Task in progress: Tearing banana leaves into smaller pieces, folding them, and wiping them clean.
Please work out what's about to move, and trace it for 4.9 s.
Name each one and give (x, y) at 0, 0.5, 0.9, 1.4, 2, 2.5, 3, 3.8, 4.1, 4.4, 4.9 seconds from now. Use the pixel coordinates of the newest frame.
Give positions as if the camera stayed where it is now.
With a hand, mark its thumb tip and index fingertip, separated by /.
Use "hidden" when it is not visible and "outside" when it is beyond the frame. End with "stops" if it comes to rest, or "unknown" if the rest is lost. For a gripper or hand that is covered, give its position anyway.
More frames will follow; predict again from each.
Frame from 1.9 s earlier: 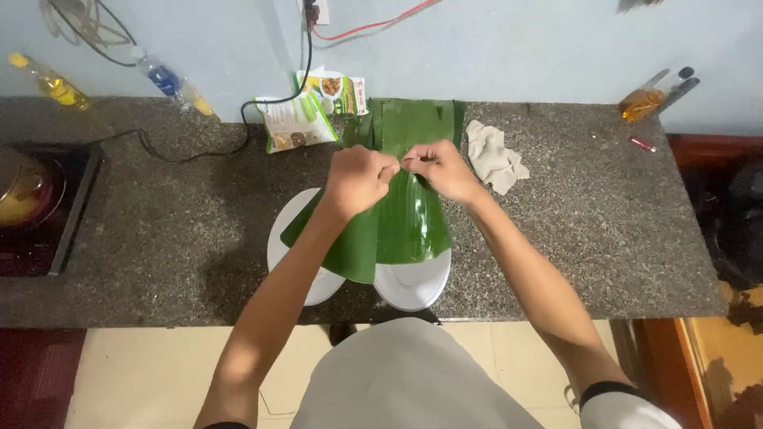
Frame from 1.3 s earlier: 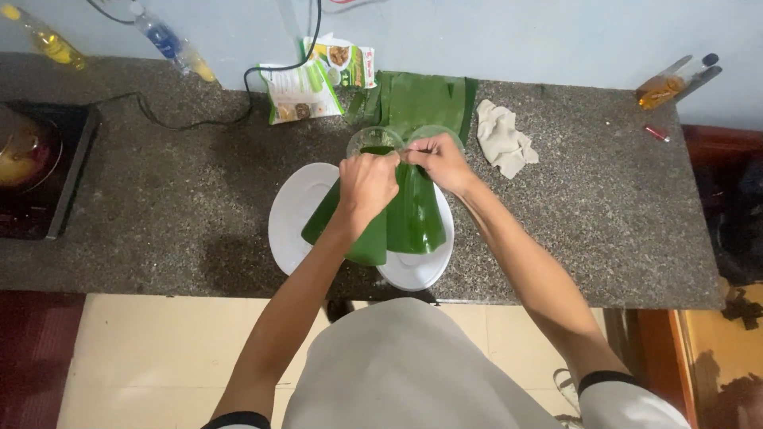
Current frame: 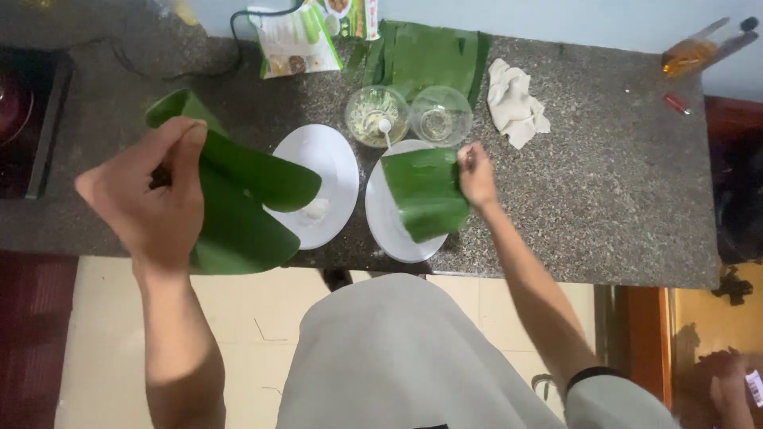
large banana leaf: (238, 197) (327, 202) (365, 181) (463, 178) (389, 146) (383, 167) (395, 180) (398, 196) (400, 205) (397, 210) (377, 218)
small banana leaf piece: (426, 191) (406, 233) stops
left hand: (194, 123)/(200, 126) (327, 124)/(326, 116) (383, 140)/(372, 85) (427, 143)/(411, 160) (401, 96)/(381, 125) (397, 108)/(398, 119) (401, 111)/(405, 122) (405, 133)/(395, 151) (409, 133)/(413, 150) (409, 138)/(422, 142) (411, 133)/(402, 158)
right hand: (466, 164)/(460, 160) (403, 141)/(382, 110) (412, 125)/(414, 135) (595, 46)/(590, 51) (453, 125)/(471, 107) (411, 114)/(410, 110) (417, 105)/(418, 111) (422, 128)/(426, 142) (419, 137)/(423, 150) (423, 147)/(425, 152) (417, 165)/(415, 159)

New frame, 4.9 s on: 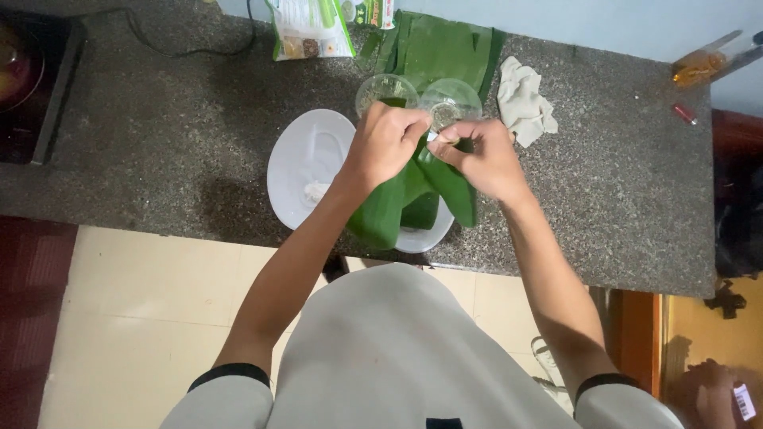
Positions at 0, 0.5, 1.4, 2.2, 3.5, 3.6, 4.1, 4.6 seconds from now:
large banana leaf: (384, 200) (374, 194) (344, 134) (291, 125) (353, 186) (355, 187) (385, 190) (414, 169)
small banana leaf piece: (448, 185) (441, 175) (460, 172) (419, 197) (420, 218) stops
left hand: (423, 117)/(413, 142) (422, 109)/(410, 134) (339, 34)/(339, 61) (259, 16)/(229, 51) (393, 105)/(387, 119) (399, 107)/(380, 124) (437, 128)/(421, 89) (428, 113)/(426, 103)
right hand: (428, 149)/(426, 143) (434, 153)/(439, 136) (480, 203)/(488, 202) (448, 166)/(440, 164) (399, 109)/(396, 112) (403, 112)/(400, 113) (427, 99)/(422, 103) (476, 71)/(470, 81)

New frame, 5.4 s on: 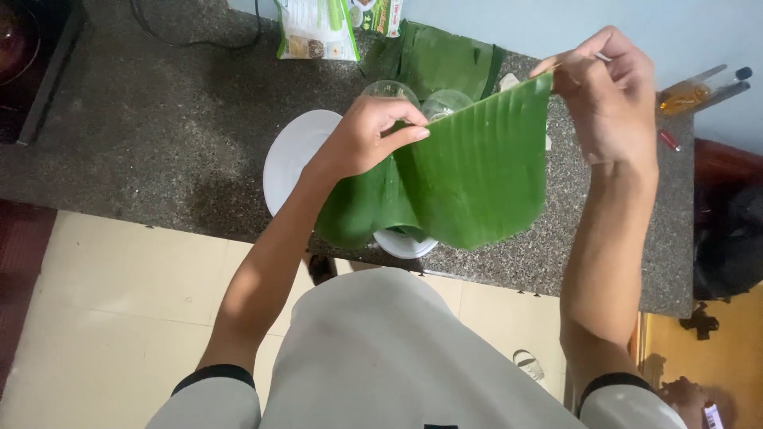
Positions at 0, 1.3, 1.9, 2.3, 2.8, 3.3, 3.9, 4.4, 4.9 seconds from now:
large banana leaf: (447, 173) (412, 163) (416, 163) (417, 169) (410, 170) (399, 164) (378, 201) (339, 178) (280, 176)
small banana leaf piece: hidden hidden hidden hidden hidden hidden (447, 152) (492, 135) (509, 150)
left hand: (426, 130)/(428, 131) (426, 107)/(424, 119) (431, 115)/(433, 116) (430, 131)/(435, 135) (427, 129)/(441, 127) (436, 146)/(444, 151) (407, 132)/(417, 134) (346, 104)/(344, 96) (255, 87)/(256, 84)
right hand: (569, 62)/(575, 67) (441, 116)/(442, 117) (451, 110)/(455, 122) (450, 123)/(454, 125) (437, 116)/(473, 96) (441, 106)/(455, 112) (477, 111)/(478, 110) (553, 121)/(550, 120) (557, 153)/(561, 159)

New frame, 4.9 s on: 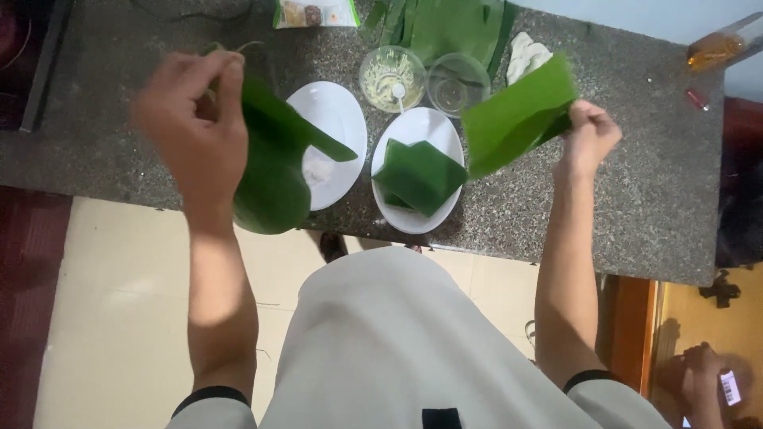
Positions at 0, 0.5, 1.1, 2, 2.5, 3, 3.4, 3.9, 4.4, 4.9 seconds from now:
large banana leaf: (272, 153) (265, 162) (297, 166) (420, 142) (421, 129) (410, 156) (415, 144) (414, 135) (408, 135) (412, 139)
small banana leaf piece: (519, 116) (462, 138) (436, 164) (430, 223) stops
left hand: (237, 55)/(239, 52) (226, 72)/(232, 72) (295, 91)/(294, 86) (379, 95)/(381, 82) (407, 82)/(416, 75) (433, 83)/(439, 84) (431, 73)/(435, 79) (423, 65)/(426, 76) (418, 69)/(417, 79) (431, 87)/(440, 82)
right hand: (571, 116)/(575, 123) (488, 137)/(477, 128) (408, 190)/(412, 178) (492, 28)/(510, 46) (525, 72)/(540, 40) (453, 95)/(449, 84) (442, 82)/(444, 76) (440, 74)/(444, 71) (447, 66)/(443, 74) (446, 75)/(458, 73)

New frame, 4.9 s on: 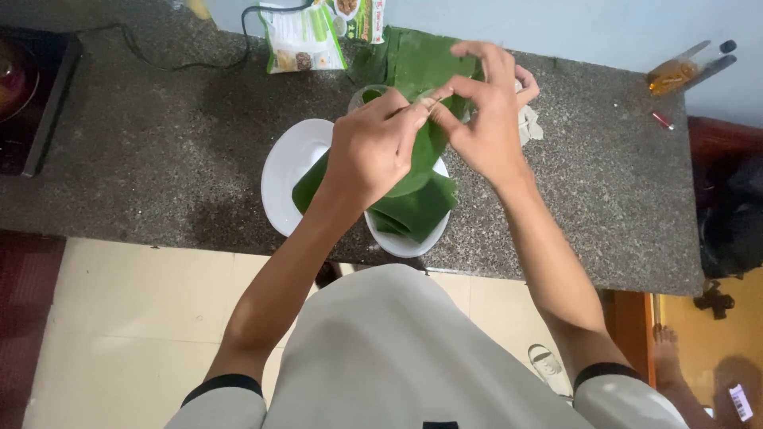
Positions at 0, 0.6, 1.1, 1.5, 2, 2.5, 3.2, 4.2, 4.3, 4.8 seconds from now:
large banana leaf: (399, 161) (389, 164) (405, 181) (390, 201) (395, 210) (397, 200) (379, 205) (334, 186) (327, 188) (276, 186)
small banana leaf piece: hidden hidden hidden hidden hidden hidden (428, 183) (457, 177) (463, 178) (481, 178)
left hand: (413, 114)/(421, 109) (402, 130)/(416, 142) (406, 127)/(412, 138) (393, 124)/(402, 131) (398, 133)/(404, 133) (397, 128)/(410, 125) (398, 139)/(406, 138) (339, 105)/(341, 110) (330, 104)/(332, 111) (250, 97)/(249, 106)
right hand: (426, 104)/(437, 102) (416, 109)/(441, 109) (421, 104)/(447, 67) (403, 141)/(447, 79) (413, 152)/(424, 127) (426, 151)/(427, 125) (436, 147)/(429, 163) (498, 145)/(495, 150) (504, 147)/(501, 152) (525, 153)/(526, 167)

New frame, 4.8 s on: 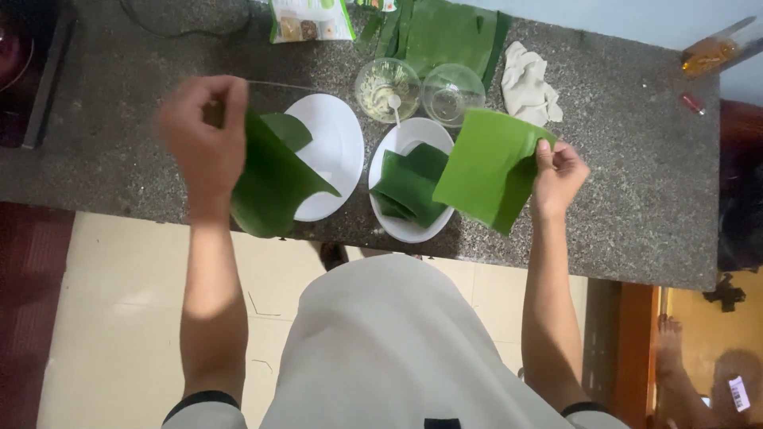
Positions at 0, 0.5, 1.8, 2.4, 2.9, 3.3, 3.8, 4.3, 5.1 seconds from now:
large banana leaf: (274, 176) (209, 183) (374, 158) (417, 147) (409, 145) (395, 163) (404, 138) (404, 145) (406, 157)
small banana leaf piece: (492, 168) (486, 168) (423, 214) stops
left hand: (245, 80)/(245, 88) (126, 90)/(144, 97) (376, 90)/(370, 80) (392, 99)/(398, 116) (401, 84)/(409, 99) (408, 98)/(413, 104) (404, 87)/(412, 93) (407, 88)/(412, 87) (410, 96)/(413, 93)
right hand: (542, 142)/(542, 158) (522, 147)/(521, 149) (389, 103)/(409, 122) (493, 80)/(498, 95) (517, 61)/(599, 50) (422, 107)/(424, 92) (438, 89)/(444, 92) (425, 90)/(427, 90) (432, 89)/(433, 96)

